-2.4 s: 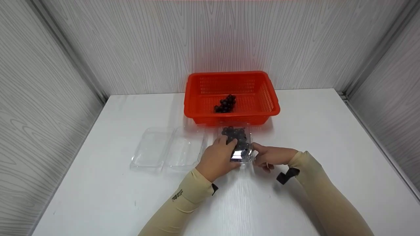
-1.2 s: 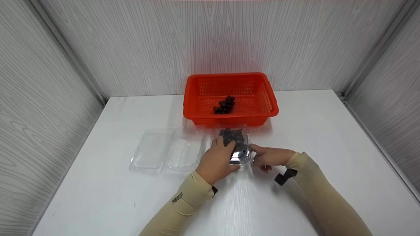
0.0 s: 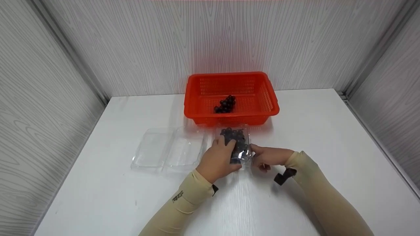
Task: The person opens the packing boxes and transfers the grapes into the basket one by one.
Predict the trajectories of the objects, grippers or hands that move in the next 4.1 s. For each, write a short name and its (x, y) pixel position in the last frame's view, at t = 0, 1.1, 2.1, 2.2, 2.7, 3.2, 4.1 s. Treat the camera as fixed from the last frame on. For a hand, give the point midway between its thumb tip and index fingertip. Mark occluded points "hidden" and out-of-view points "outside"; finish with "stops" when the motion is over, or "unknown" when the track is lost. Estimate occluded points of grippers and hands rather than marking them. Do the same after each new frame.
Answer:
left hand: (235, 151) (231, 152) (238, 148) (242, 147) (250, 147) stops

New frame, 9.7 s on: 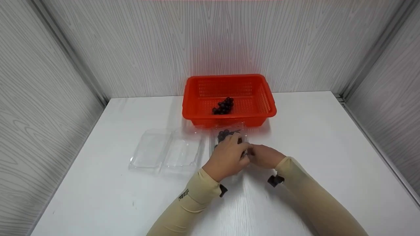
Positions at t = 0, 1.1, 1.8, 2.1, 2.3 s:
left hand: (244, 147) (229, 139) (201, 130) (199, 126) (197, 129)
right hand: (241, 149) (252, 155) (255, 154) (252, 146) (249, 143)

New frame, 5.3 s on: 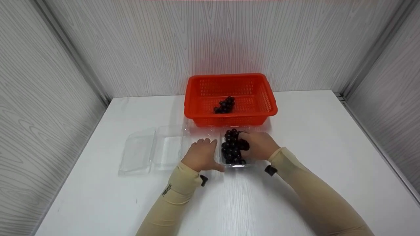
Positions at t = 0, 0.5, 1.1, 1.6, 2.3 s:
large bunch of dark grapes: (234, 147) (233, 146) (233, 140) (233, 136) (238, 124)
right hand: (236, 144) (235, 140) (236, 134) (238, 129) (246, 120)

